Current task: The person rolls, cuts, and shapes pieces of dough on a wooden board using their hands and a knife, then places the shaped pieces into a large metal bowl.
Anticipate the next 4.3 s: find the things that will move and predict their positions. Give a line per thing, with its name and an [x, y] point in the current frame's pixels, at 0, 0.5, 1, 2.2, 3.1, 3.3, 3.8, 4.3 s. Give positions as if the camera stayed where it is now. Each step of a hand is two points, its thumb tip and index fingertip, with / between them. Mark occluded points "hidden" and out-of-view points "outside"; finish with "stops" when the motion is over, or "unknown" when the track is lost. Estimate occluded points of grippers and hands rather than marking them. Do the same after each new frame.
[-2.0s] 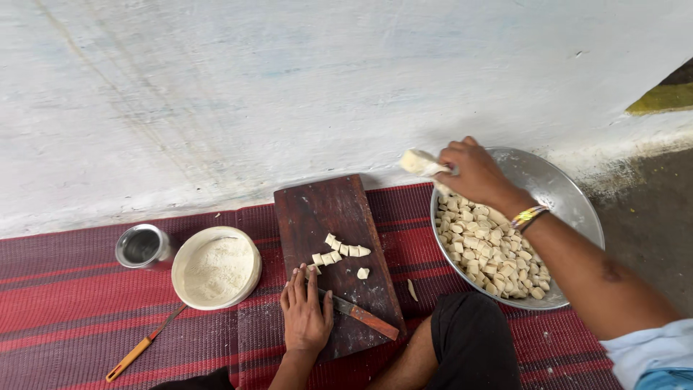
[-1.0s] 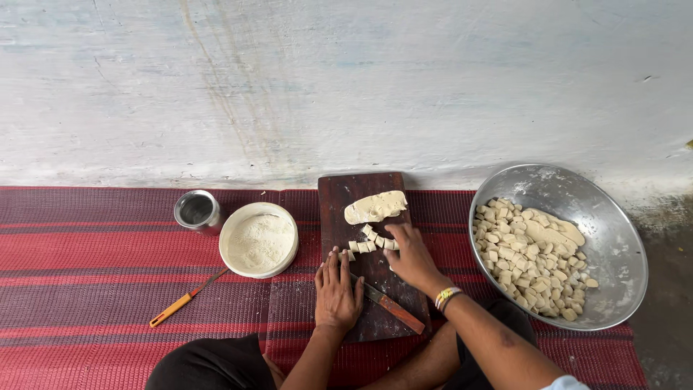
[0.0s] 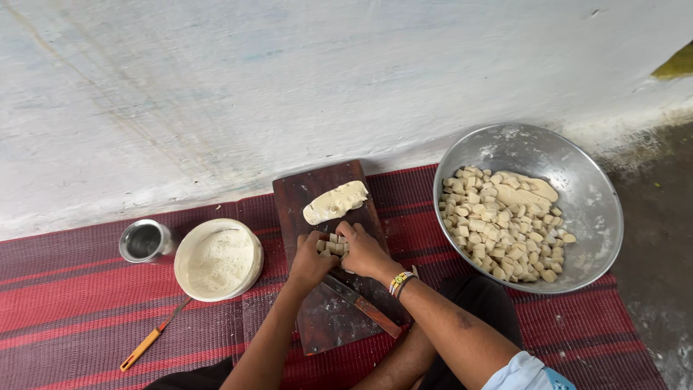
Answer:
handful of cut dough pieces: [332, 245] [488, 203] hidden hidden hidden hidden hidden hidden
soft lump of dough: [520, 195] [520, 195] [520, 195] [572, 147] [531, 142] [444, 188] [348, 259] [335, 259]
flat smooth dough strip: [533, 185] [533, 185] [533, 185] [575, 166] [541, 189] stops
left hand: [337, 262]/[327, 236] [485, 215]/[485, 192] [358, 264]/[349, 240] [353, 275]/[347, 251] [355, 277]/[348, 252] [357, 278]/[339, 249] [347, 283]/[329, 258] [330, 274]/[314, 259]
right hand: [345, 262]/[341, 234] [505, 219]/[495, 188] [533, 224]/[527, 218] [585, 150]/[582, 126] [544, 132]/[546, 124] [461, 173]/[458, 172] [361, 246]/[358, 235] [352, 232]/[361, 236]

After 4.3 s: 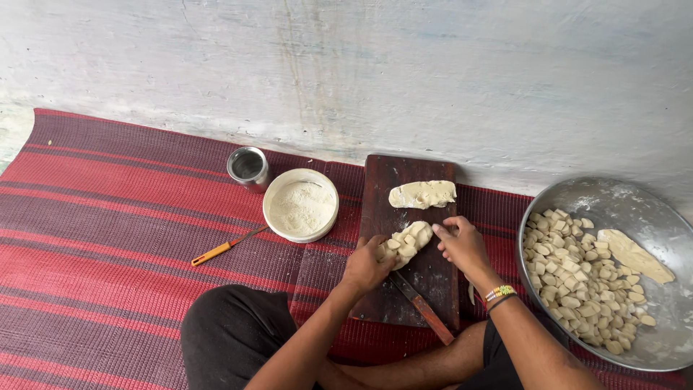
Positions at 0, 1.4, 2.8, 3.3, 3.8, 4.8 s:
soft lump of dough: [407, 243] [410, 237] [349, 231] [252, 204] [265, 197] [272, 204]
left hand: [399, 255]/[385, 236] [425, 263]/[426, 255] [259, 191]/[262, 187] [238, 195]/[233, 196] [244, 199]/[244, 199] [254, 206]/[248, 196]
right hand: [432, 224]/[437, 231] [441, 269]/[433, 267] [355, 237]/[372, 199] [277, 221]/[262, 194] [272, 231]/[264, 223] [293, 207]/[282, 193]

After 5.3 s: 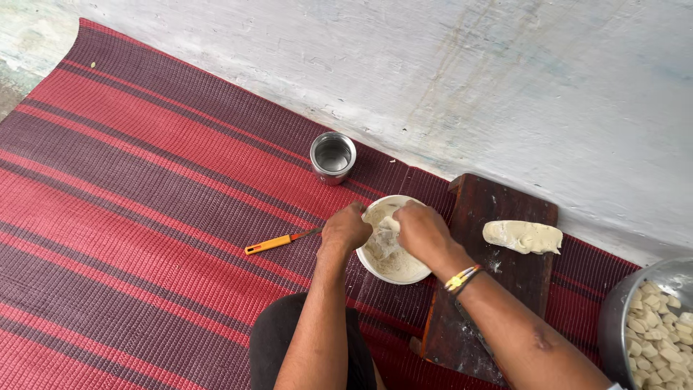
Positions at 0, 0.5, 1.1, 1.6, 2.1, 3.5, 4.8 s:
soft lump of dough: [387, 233] [388, 223] [392, 242] [379, 233] [396, 241] [410, 233] [442, 243]
left hand: [363, 229]/[363, 208] [366, 228]/[363, 214] [365, 230]/[366, 214] [365, 229]/[365, 215] [368, 226]/[367, 212] [395, 241]/[396, 232] [420, 244]/[427, 226]
right hand: [400, 234]/[398, 223] [389, 242]/[388, 243] [408, 260]/[405, 249] [387, 237]/[387, 238] [402, 277]/[399, 266] [416, 241]/[414, 238] [437, 247]/[441, 228]

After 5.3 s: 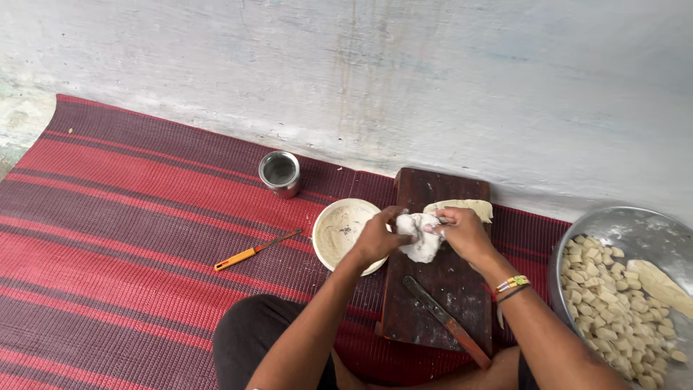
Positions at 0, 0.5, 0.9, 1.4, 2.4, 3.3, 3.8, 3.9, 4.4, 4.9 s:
soft lump of dough: [420, 235] [452, 252] [445, 243] [451, 245] [451, 239] [451, 234] [452, 243] [447, 237] [454, 254] [454, 253]
left hand: [411, 241]/[403, 215] [440, 260]/[438, 245] [433, 246]/[436, 237] [432, 247]/[437, 232] [433, 239]/[442, 221] [433, 240]/[436, 217] [437, 254]/[441, 245] [439, 242]/[438, 233] [441, 256]/[420, 231] [438, 270]/[448, 241]
right hand: [424, 229]/[424, 216] [460, 269]/[459, 262] [453, 261]/[450, 257] [464, 247]/[460, 241] [462, 235]/[462, 220] [462, 233]/[460, 222] [459, 256]/[456, 250] [456, 246]/[454, 241] [468, 242]/[473, 238] [466, 263]/[462, 258]

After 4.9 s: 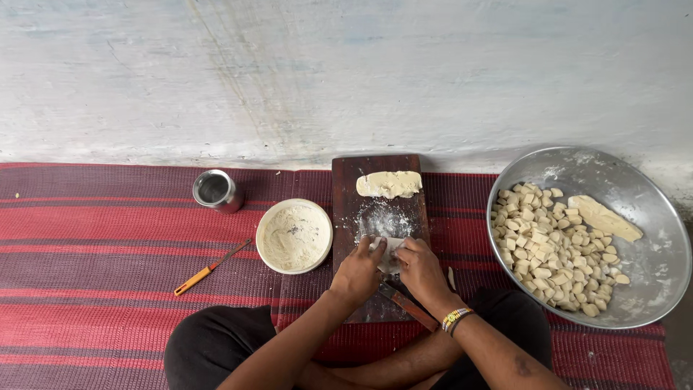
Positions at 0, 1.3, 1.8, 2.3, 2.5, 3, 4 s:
soft lump of dough: [390, 253] [390, 252] [384, 256] [377, 251] [377, 244] stops
left hand: [378, 273]/[382, 242] [378, 257]/[374, 251] [372, 264]/[370, 240] [366, 260]/[365, 245] [369, 234]/[367, 235] [368, 266]/[372, 249] [369, 267]/[375, 249]
right hand: [402, 261]/[398, 256] [397, 256]/[399, 247] [388, 271]/[387, 260] [380, 253]/[379, 249] [378, 232]/[378, 229] [395, 260]/[389, 251] [392, 251]/[394, 241]

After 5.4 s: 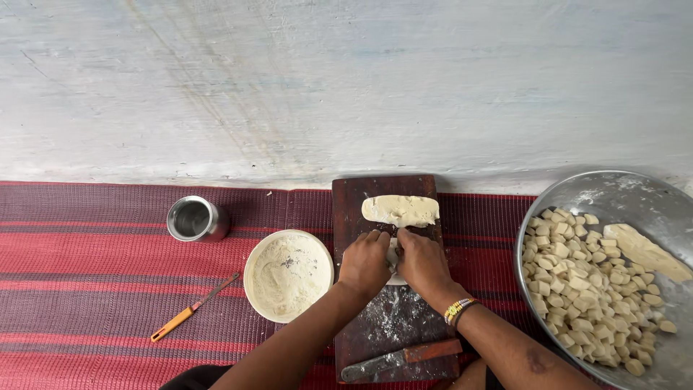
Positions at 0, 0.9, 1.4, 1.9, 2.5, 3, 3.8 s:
soft lump of dough: [394, 261] [396, 277] [397, 287] [398, 289] [403, 289] [406, 263] [399, 294]
left hand: [384, 262]/[386, 247] [383, 287]/[383, 264] [382, 303]/[390, 284] [380, 302]/[386, 279] [386, 306]/[392, 280] [393, 277]/[393, 264] [390, 320]/[386, 277]
right hand: [404, 254]/[403, 248] [404, 284]/[406, 270] [412, 292]/[409, 277] [414, 296]/[414, 288] [419, 299]/[419, 275] [417, 278]/[420, 266] [412, 308]/[406, 295]

